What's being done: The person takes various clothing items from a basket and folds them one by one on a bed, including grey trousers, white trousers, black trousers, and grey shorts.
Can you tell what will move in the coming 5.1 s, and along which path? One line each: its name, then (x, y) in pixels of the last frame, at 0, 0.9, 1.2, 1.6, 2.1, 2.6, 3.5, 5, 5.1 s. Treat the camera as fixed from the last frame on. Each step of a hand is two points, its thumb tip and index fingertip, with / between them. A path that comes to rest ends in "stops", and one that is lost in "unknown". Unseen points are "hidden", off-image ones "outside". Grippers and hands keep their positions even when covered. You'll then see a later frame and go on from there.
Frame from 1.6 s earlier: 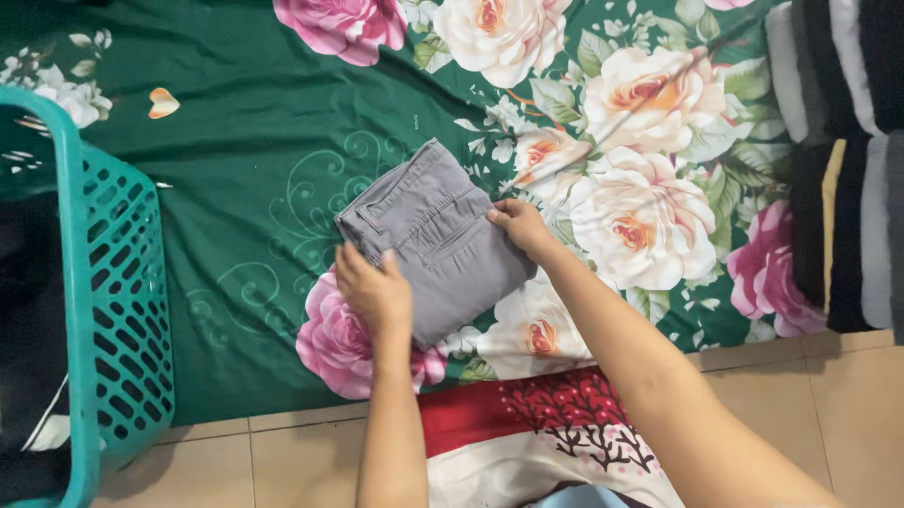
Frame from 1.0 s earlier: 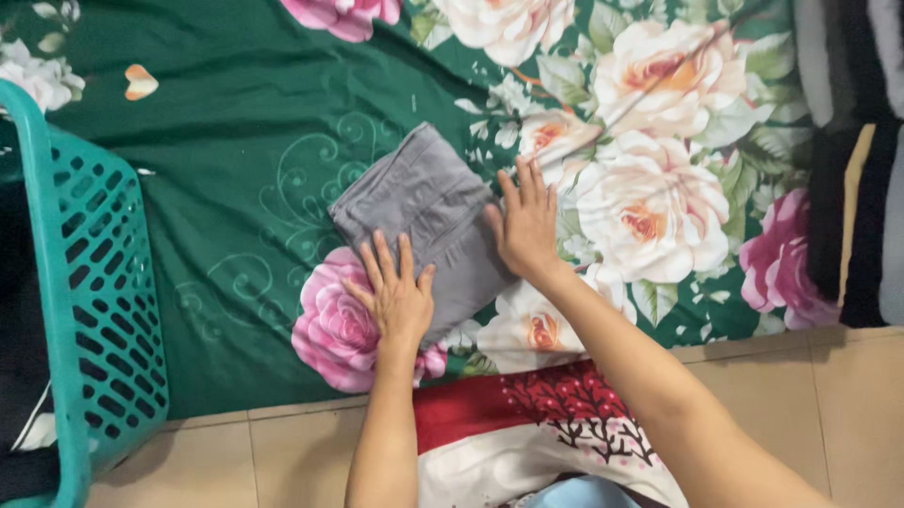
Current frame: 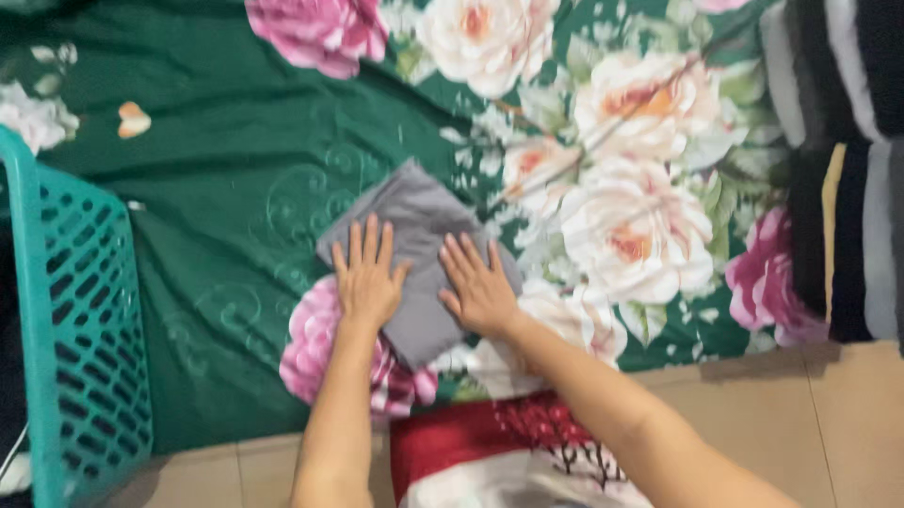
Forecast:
folded grey trousers: (418, 262) (501, 364) (611, 372) outside outside outside stops
black trousers: (10, 367) hidden hidden hidden hidden hidden outside (478, 208) (474, 218)
left hand: (414, 264)/(395, 222) (447, 357)/(438, 324) (531, 340)/(526, 308) (697, 304)/(692, 268) (621, 283)/(616, 267) (632, 289)/(630, 274) outside (363, 334)/(353, 307) (251, 346)/(271, 317)
right hand: (442, 301)/(445, 256) (530, 333)/(514, 322) (653, 354)/(627, 330) outside outside outside (427, 301)/(414, 265) (697, 246)/(690, 228) (711, 249)/(708, 230)

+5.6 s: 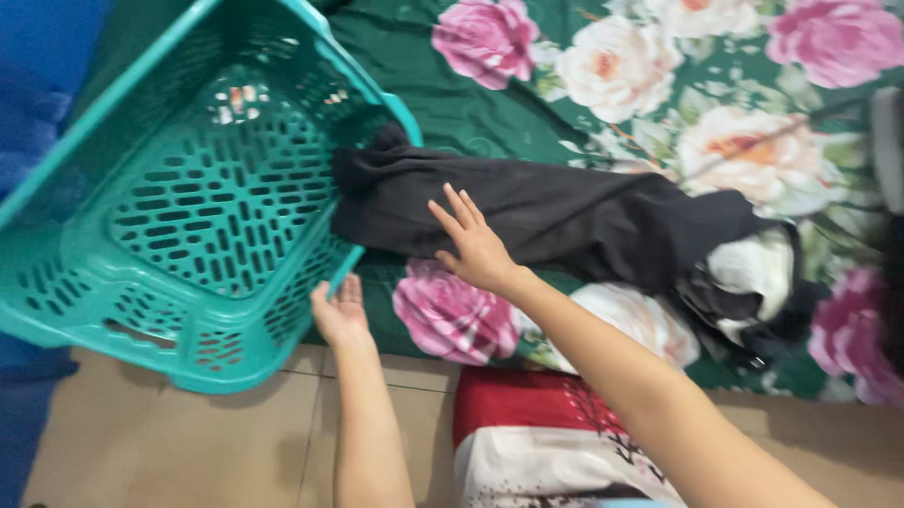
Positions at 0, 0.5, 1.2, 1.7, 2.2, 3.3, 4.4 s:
black trousers: (565, 223) (560, 218) (600, 230) (581, 182) (578, 215) (609, 244) (721, 141)
teal plastic laundry basket: (205, 190) (166, 160) (214, 217) stops
left hand: (317, 285)/(329, 279) (264, 253)/(271, 241) (454, 266)/(427, 236) (488, 166)/(464, 150) (661, 273)/(660, 252) (465, 212)/(471, 181) outside
right hand: (445, 257)/(437, 201) (484, 256)/(477, 241) (627, 267)/(633, 232) (715, 286)/(732, 271) (713, 273)/(697, 243) (828, 258)/(836, 213) unknown

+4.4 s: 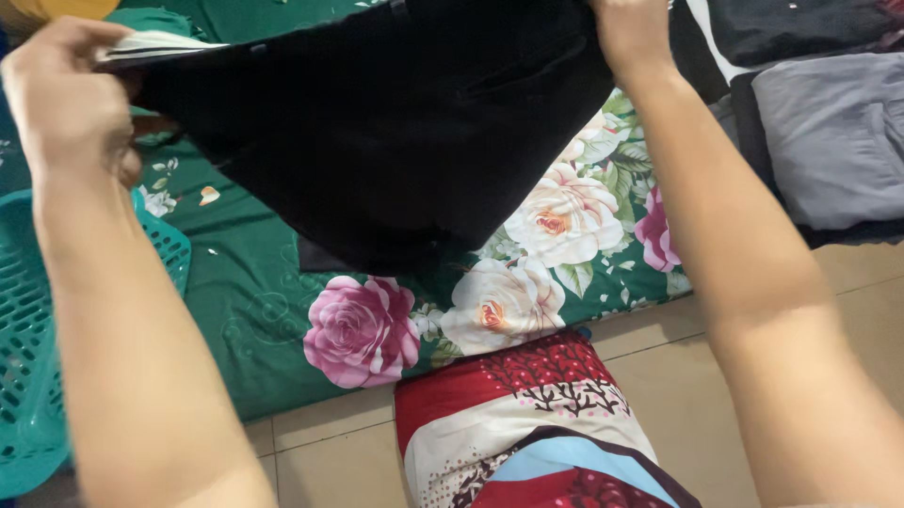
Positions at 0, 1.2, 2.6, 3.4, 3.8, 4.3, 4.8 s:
black trousers: (388, 127) (458, 162) (447, 218) (459, 209) (448, 246) (480, 236) (469, 231)
left hand: (117, 58)/(124, 29) (236, 189)/(224, 159) (449, 157)/(397, 116) (416, 216)/(415, 171) (437, 187)/(447, 196) (476, 189)/(477, 170) (411, 221)/(408, 192)

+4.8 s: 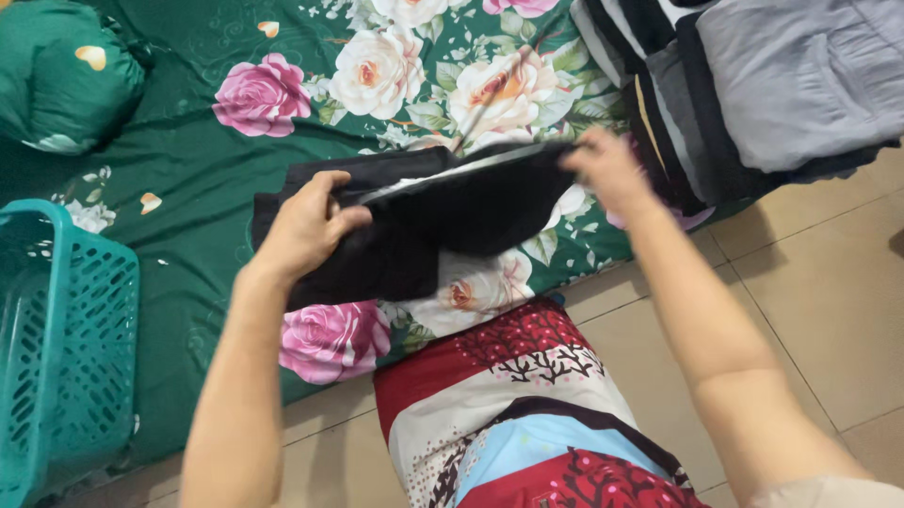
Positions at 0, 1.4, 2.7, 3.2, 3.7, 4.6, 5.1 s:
black trousers: (424, 223) (415, 214) (376, 107) (272, 106) (238, 193) (355, 267) (350, 276)
left hand: (359, 220)/(352, 189) (270, 190)/(248, 200) (384, 156)/(276, 163) (97, 161)/(94, 140) (172, 266)/(156, 248) (417, 326)/(403, 292) (423, 324)/(404, 291)
right hand: (568, 163)/(570, 152) (538, 107)/(546, 76) (445, 12)/outside (425, 3)/outside unknown

